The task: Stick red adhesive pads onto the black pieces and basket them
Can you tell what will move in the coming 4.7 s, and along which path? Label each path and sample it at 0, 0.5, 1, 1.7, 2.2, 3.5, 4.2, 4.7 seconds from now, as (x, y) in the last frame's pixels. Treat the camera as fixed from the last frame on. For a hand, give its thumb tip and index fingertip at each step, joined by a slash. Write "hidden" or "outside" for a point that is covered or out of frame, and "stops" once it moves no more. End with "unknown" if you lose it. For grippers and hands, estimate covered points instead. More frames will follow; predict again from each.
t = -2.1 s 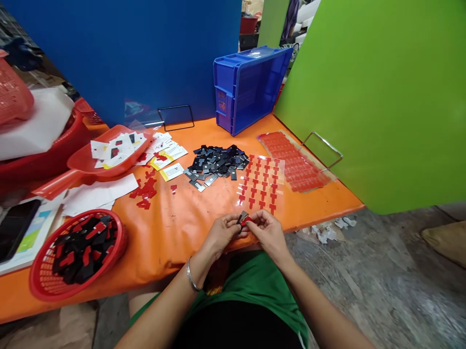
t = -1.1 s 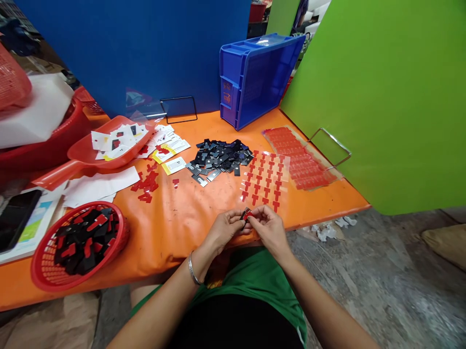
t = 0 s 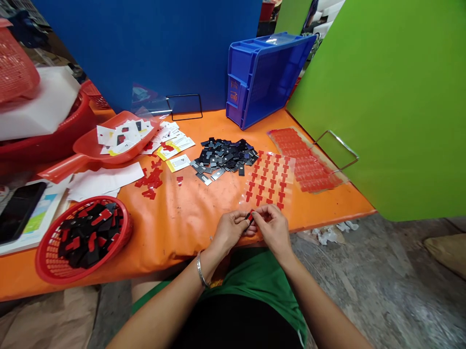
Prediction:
small black rectangular piece: hidden hidden hidden (205, 183) (194, 202) (259, 223) (263, 218) (264, 217)
left hand: (257, 218)/(254, 217) (257, 220)/(254, 218) (251, 218)/(251, 218) (99, 240)/(110, 226) (184, 229)/(186, 214) (261, 227)/(262, 227) (262, 219)/(262, 221) (266, 218)/(264, 220)
right hand: (254, 211)/(256, 215) (253, 209)/(255, 217) (258, 204)/(256, 216) (208, 186)/(209, 187) (204, 201)/(203, 201) (283, 231)/(283, 233) (276, 232)/(276, 229) (287, 233)/(284, 236)

